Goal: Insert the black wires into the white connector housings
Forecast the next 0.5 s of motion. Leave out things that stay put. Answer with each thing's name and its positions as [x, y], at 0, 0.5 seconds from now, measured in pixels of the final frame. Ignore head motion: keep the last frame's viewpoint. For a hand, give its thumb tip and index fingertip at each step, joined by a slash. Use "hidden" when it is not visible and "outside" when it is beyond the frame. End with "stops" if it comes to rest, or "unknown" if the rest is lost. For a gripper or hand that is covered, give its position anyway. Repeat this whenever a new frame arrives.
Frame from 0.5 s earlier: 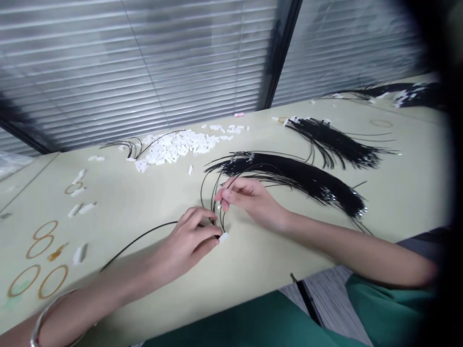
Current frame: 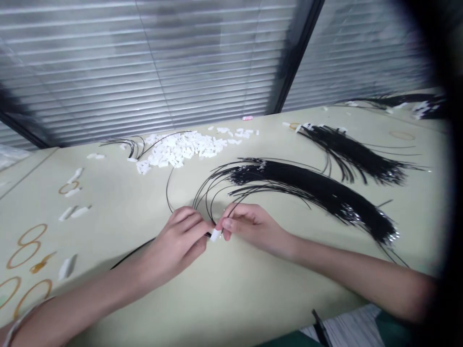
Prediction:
white connector housing with attached black wires: [216, 235] [205, 219]
single black wire: [237, 203] [221, 199]
left hand: [207, 236]/[213, 236] [193, 221]/[202, 212]
right hand: [221, 222]/[222, 232] [215, 206]/[208, 213]

